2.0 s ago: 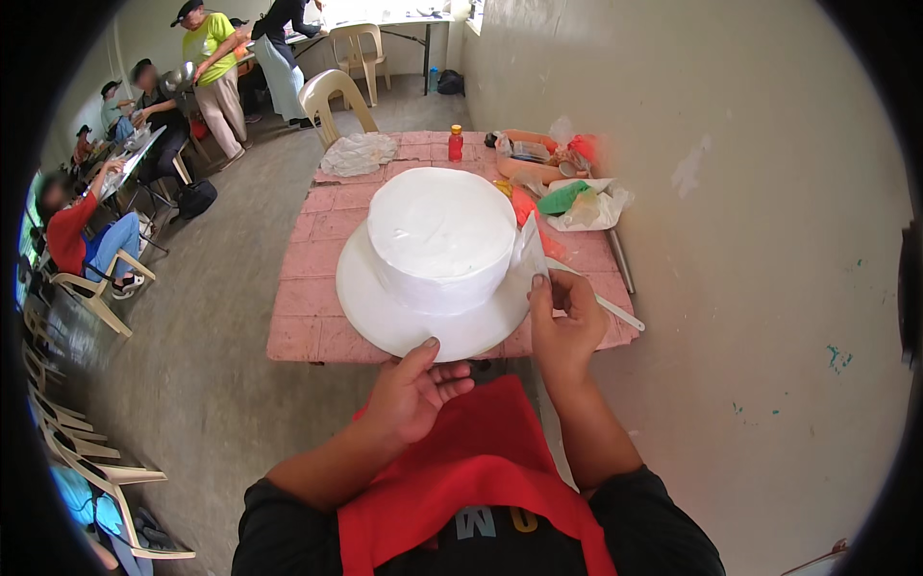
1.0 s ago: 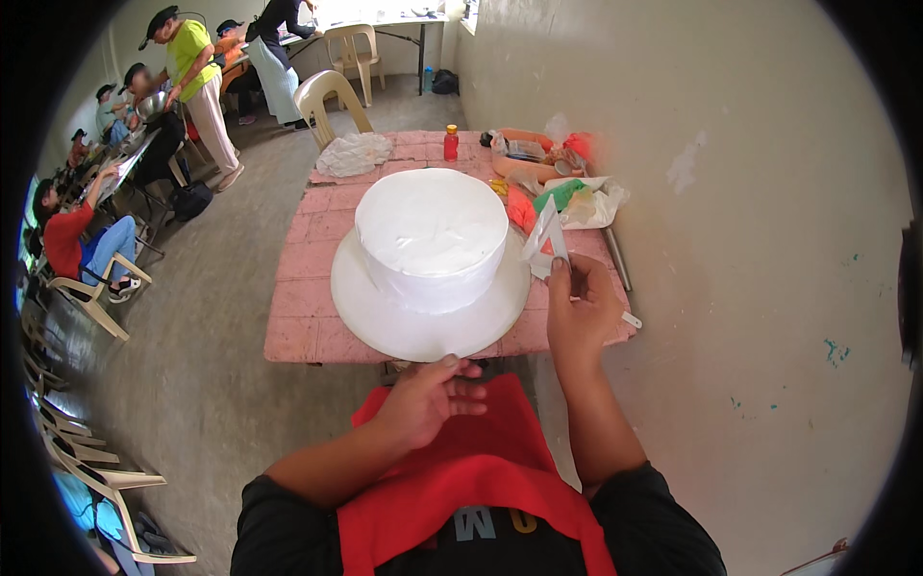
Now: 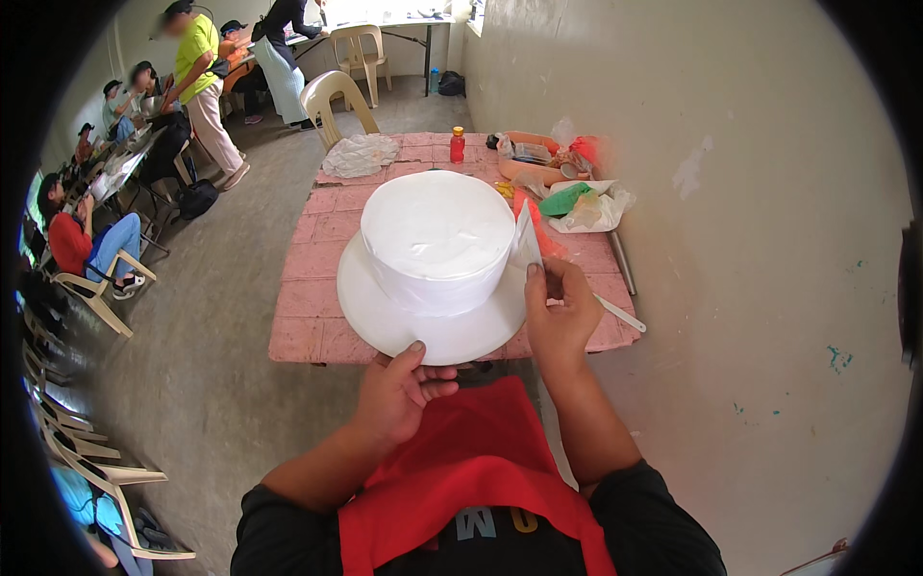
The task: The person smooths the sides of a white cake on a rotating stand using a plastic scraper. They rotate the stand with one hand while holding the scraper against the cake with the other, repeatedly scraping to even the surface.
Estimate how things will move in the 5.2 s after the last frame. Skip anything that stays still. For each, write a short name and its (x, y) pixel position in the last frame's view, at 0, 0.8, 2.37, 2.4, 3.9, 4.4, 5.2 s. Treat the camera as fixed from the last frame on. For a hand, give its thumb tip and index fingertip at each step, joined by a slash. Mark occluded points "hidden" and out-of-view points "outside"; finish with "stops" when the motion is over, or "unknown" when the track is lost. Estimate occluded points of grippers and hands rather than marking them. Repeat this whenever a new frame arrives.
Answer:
triangular plastic scraper: (526, 242) (524, 259) (527, 233) (527, 234) (532, 274) (563, 249) (556, 228)
left hand: (418, 344)/(432, 338) (467, 355)/(478, 351) (399, 340)/(413, 321) (401, 342)/(415, 322) (495, 346)/(502, 335) (450, 362)/(457, 342) (415, 342)/(418, 316)
right hand: (533, 270)/(541, 263) (533, 292)/(541, 282) (535, 263)/(540, 258) (534, 264)/(539, 258) (534, 304)/(542, 299) (575, 274)/(582, 274) (563, 251)/(573, 243)

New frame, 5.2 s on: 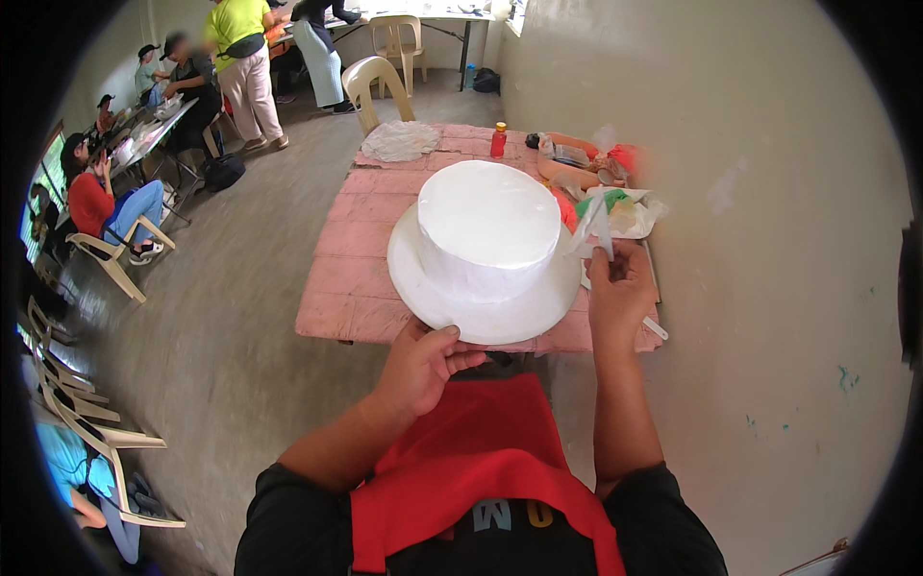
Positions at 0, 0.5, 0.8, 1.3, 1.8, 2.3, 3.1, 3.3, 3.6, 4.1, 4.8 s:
triangular plastic scraper: (594, 229) (567, 217) (564, 223) (563, 233) (567, 236) (571, 248) (569, 234) (570, 238) (570, 244) (566, 255) (599, 253)
left hand: (451, 326)/(453, 302) (417, 307)/(442, 300) (421, 307)/(430, 298) (447, 328)/(457, 315) (477, 337)/(483, 324) (505, 337)/(510, 330) (418, 306)/(431, 302) (424, 311)/(441, 306) (443, 325)/(464, 322) (484, 335)/(494, 329) (492, 329)/(500, 325)
right hand: (599, 252)/(609, 245) (576, 244)/(584, 229) (570, 251)/(576, 239) (563, 262)/(570, 250) (566, 268)/(575, 252) (569, 281)/(581, 264) (573, 263)/(580, 252) (571, 269)/(580, 258) (570, 275)/(579, 262) (563, 289)/(574, 275) (608, 278)/(614, 266)

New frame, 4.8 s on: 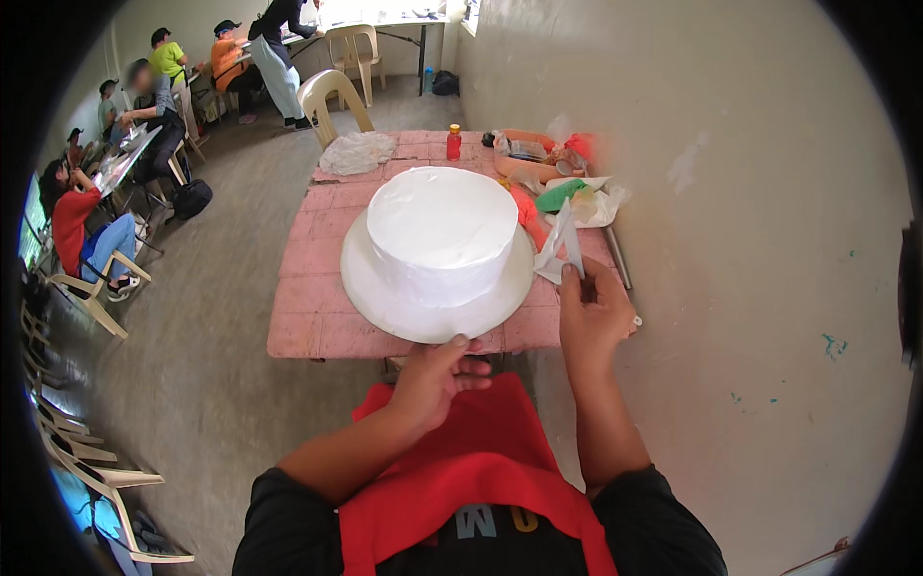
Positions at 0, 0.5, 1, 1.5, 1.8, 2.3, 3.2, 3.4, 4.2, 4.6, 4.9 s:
triangular plastic scraper: (560, 246) (526, 220) (528, 228) (530, 239) (529, 251) (555, 229) (535, 228) (535, 232) (544, 265) (550, 218) (539, 220)
left hand: (457, 334)/(466, 328) (377, 313)/(390, 306) (408, 329)/(425, 322) (452, 334)/(462, 331) (466, 336)/(473, 328) (378, 312)/(394, 303) (412, 333)/(423, 320) (437, 339)/(446, 332) (482, 344)/(486, 335) (385, 322)/(405, 314) (394, 323)/(399, 309)
right hand: (570, 271)/(576, 258) (533, 247)/(539, 234) (527, 261)/(536, 243) (530, 272)/(540, 255) (534, 287)/(544, 269) (564, 253)/(569, 241) (541, 263)/(547, 251) (539, 268)/(547, 255) (558, 294)/(567, 280) (558, 249)/(562, 237) (548, 250)/(551, 240)

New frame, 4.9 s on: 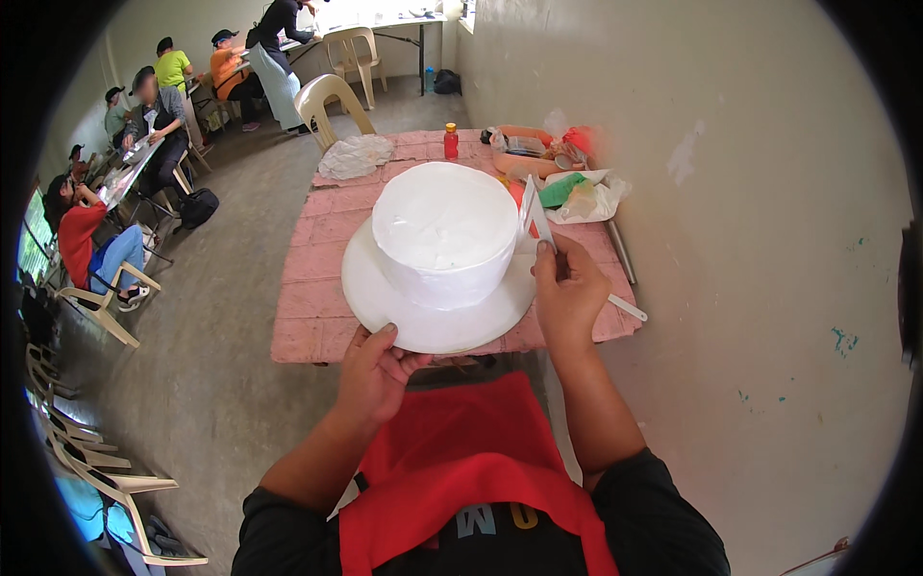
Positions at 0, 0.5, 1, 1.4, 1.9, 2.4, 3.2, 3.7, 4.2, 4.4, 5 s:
triangular plastic scraper: (534, 217) (535, 231) (530, 252) (568, 249) (528, 214) (521, 227) (515, 257) (537, 274) (548, 227) (535, 228) (524, 242)
left hand: (391, 326)/(396, 312) (421, 337)/(435, 327) (451, 342)/(462, 333) (445, 344)/(453, 336) (377, 324)/(389, 304) (392, 337)/(406, 319) (449, 343)/(457, 337) (467, 346)/(474, 340) (371, 321)/(382, 316) (384, 329)/(393, 318) (416, 344)/(428, 333)
right hand: (544, 248)/(547, 237) (541, 266)/(548, 254) (538, 286)/(546, 273) (580, 273)/(585, 263) (537, 246)/(542, 232) (529, 256)/(536, 245) (522, 290)/(531, 275) (550, 307)/(558, 296) (556, 255)/(559, 254) (543, 261)/(547, 260) (529, 272)/(534, 266)

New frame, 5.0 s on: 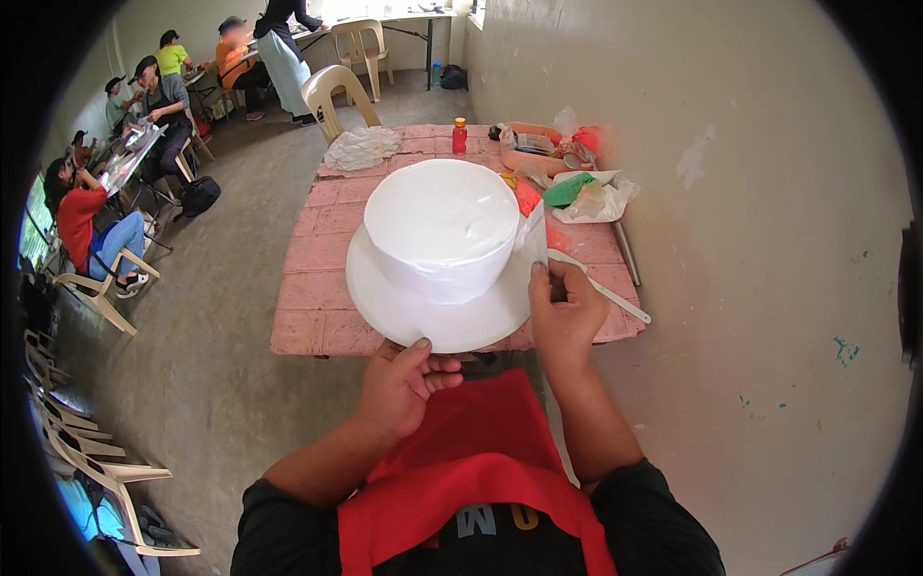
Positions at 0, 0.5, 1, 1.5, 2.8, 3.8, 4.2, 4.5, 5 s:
white frosted cake on round rotating stand: (441, 252) (441, 255) (445, 254) (450, 253) (443, 254) (451, 258) (452, 257) (436, 258) (415, 251)
triangular plastic scraper: (534, 239) (531, 251) (531, 257) (532, 264) (531, 248) (535, 266) (525, 290) (609, 268) (606, 272)
left hand: (421, 339)/(433, 328) (458, 347)/(469, 338) (480, 345)/(490, 333) (505, 339)/(515, 328) (432, 333)/(448, 325) (493, 340)/(502, 330) (501, 337)/(511, 327) (424, 334)/(442, 330) (335, 288)/(353, 276)
right hand: (537, 270)/(543, 264) (532, 278)/(539, 278) (530, 284)/(538, 292) (534, 296)/(542, 304) (532, 280)/(540, 285) (532, 295)/(540, 301) (537, 321)/(547, 323) (613, 296)/(615, 305) (621, 291)/(620, 294)

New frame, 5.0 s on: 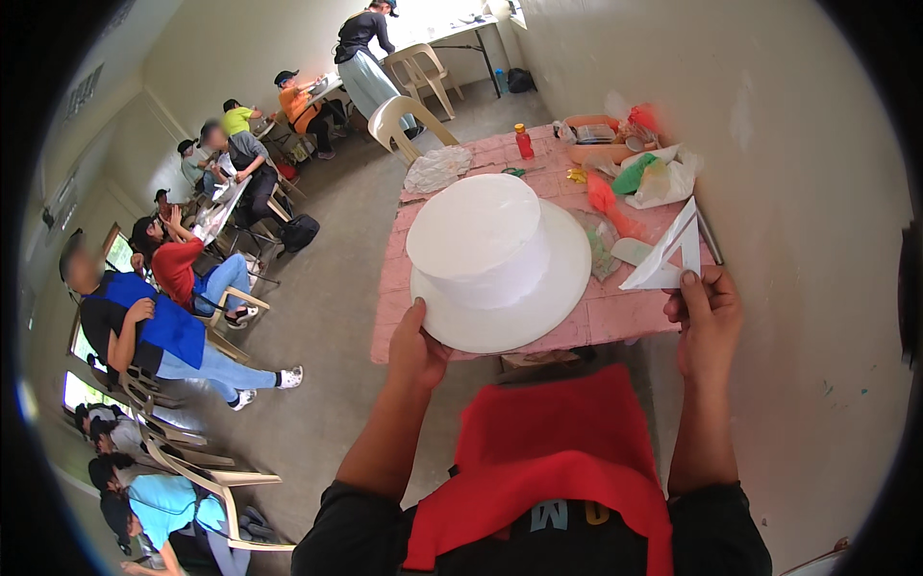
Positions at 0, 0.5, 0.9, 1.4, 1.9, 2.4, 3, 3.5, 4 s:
triangular plastic scraper: (671, 255) (652, 255) (610, 268) (613, 320) (613, 320) (616, 322) (645, 320) (598, 309) (544, 334)
left hand: (421, 300)/(439, 288) (420, 298)/(433, 281) (426, 305)/(438, 285) (430, 321)/(441, 295) (422, 309)/(436, 288) (423, 305)/(438, 284) (423, 306)/(443, 290) (440, 370)/(458, 361) (542, 364)/(551, 347)
right hand: (687, 272)/(688, 276) (659, 276)/(665, 274) (629, 258)/(626, 235) (654, 313)/(660, 292) (618, 358)/(629, 307) (639, 342)/(628, 324) (667, 335)/(663, 321) (620, 330)/(616, 315) (566, 377)/(559, 349)

